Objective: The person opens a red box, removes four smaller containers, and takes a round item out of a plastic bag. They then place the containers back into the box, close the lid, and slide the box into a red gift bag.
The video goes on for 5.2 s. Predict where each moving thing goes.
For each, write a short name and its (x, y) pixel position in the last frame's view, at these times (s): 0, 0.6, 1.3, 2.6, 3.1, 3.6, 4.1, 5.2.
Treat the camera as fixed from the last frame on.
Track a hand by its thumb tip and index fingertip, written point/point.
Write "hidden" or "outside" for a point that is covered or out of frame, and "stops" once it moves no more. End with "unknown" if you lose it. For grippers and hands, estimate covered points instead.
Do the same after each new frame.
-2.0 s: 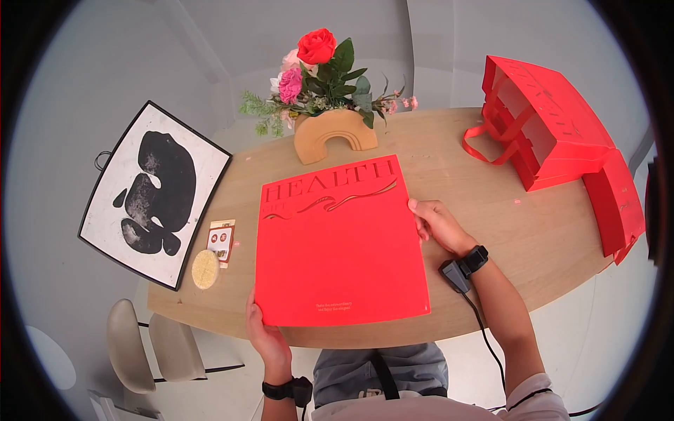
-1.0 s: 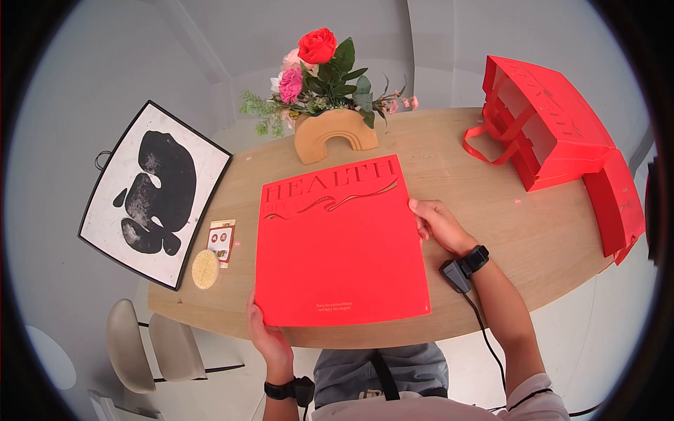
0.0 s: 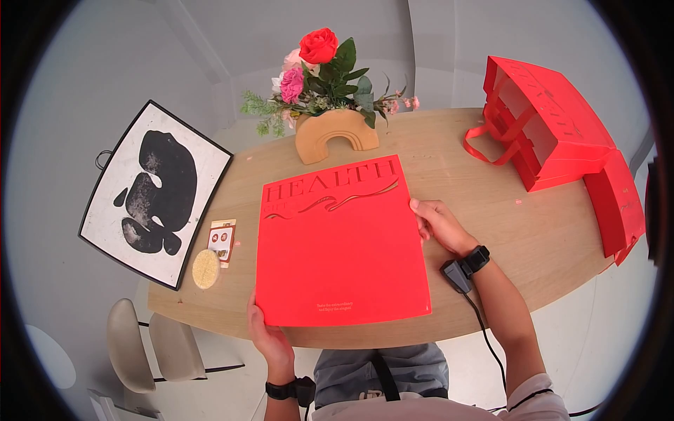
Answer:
red HEALTH gift box: (340, 244) (333, 258) (304, 272) (326, 304) (335, 307) (334, 310) (278, 326) (265, 351)
red gift bag with ribbon handles: (546, 118) (546, 118) (546, 118) (546, 118) (550, 114) (539, 116) (469, 189) (416, 218)
right hand: (412, 198)/(422, 226) (426, 281)/(419, 251) (403, 264)/(411, 231) (396, 221)/(397, 193) (550, 139)/(555, 111) (574, 151)/(570, 127) (532, 290)/(526, 256) (373, 282)/(399, 288)

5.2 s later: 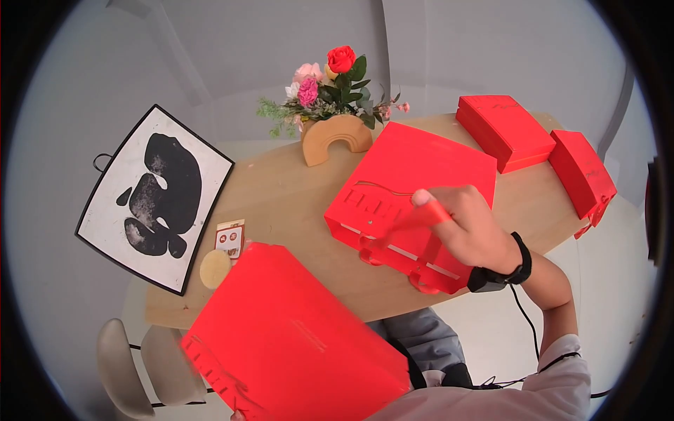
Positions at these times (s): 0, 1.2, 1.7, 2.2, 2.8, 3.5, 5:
red HEALTH gift box: (292, 339) (331, 325) (321, 311) (309, 314) (312, 317) (305, 316) hidden
red gift bag with ribbon handles: (417, 195) (433, 200) (422, 201) (420, 215) (407, 226) (400, 237) (384, 228)
left hand: (251, 391)/(266, 368) (263, 372)/(275, 339) (261, 366)/(272, 334) (275, 358)/(285, 327) (280, 354)/(290, 326) (300, 332)/(311, 311) (312, 252)/(296, 243)
right hand: (418, 206)/(430, 221) (419, 234)/(441, 257) (407, 281)/(435, 291) (366, 326)/(386, 318) (479, 163)/(484, 152) (487, 191)/(473, 204) (458, 223)/(444, 212)

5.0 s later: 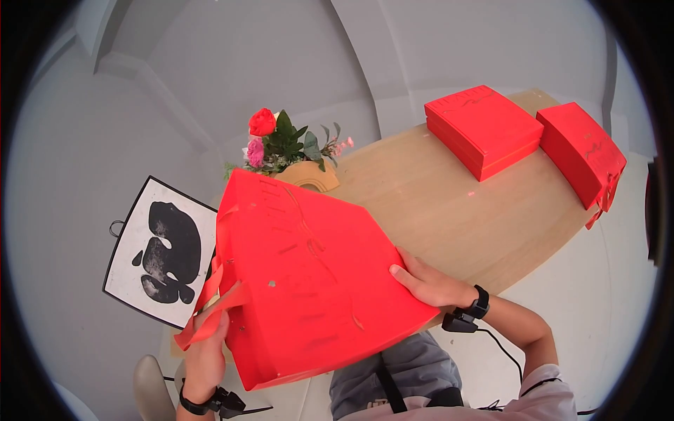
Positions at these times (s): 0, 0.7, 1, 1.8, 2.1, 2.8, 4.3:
red HEALTH gift box: hidden (344, 236) (335, 243) (287, 243) (288, 243) hidden hidden
red gift bag with ribbon handles: (314, 279) (353, 241) (344, 246) (305, 249) (303, 251) (304, 278) (351, 271)
left hand: (217, 313)/(229, 301) (313, 355)/(295, 284) (340, 373)/(310, 318) (330, 363)/(269, 324) (328, 348)/(301, 324) (223, 302)/(234, 269) (269, 252)/(298, 250)
right hand: (393, 266)/(393, 249) (410, 264)/(394, 251) (402, 274)/(393, 250) (371, 208)/(380, 184) (364, 222)/(365, 207) (388, 258)/(371, 216) (396, 196)/(389, 190)

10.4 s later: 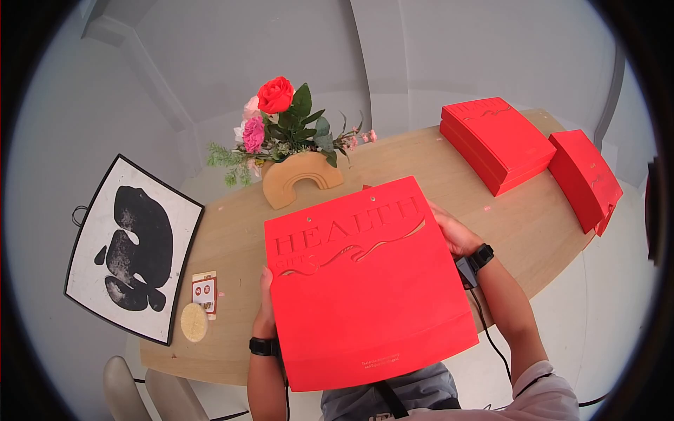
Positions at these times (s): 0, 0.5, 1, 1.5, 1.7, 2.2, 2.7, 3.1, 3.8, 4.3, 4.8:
red gift bag with ribbon handles: (366, 287) (366, 287) (366, 287) (366, 287) (366, 287) (366, 288) (367, 288) (367, 288) (368, 300) (416, 296) (491, 204)
right hand: (422, 211)/(409, 198) (421, 211)/(409, 197) (422, 211)/(409, 197) (422, 211)/(408, 198) (422, 211)/(408, 198) (422, 210)/(408, 197) (424, 204)/(407, 202) (423, 206)/(406, 206) (450, 262)/(434, 263) (509, 282)/(486, 257) (572, 262)/(537, 237)

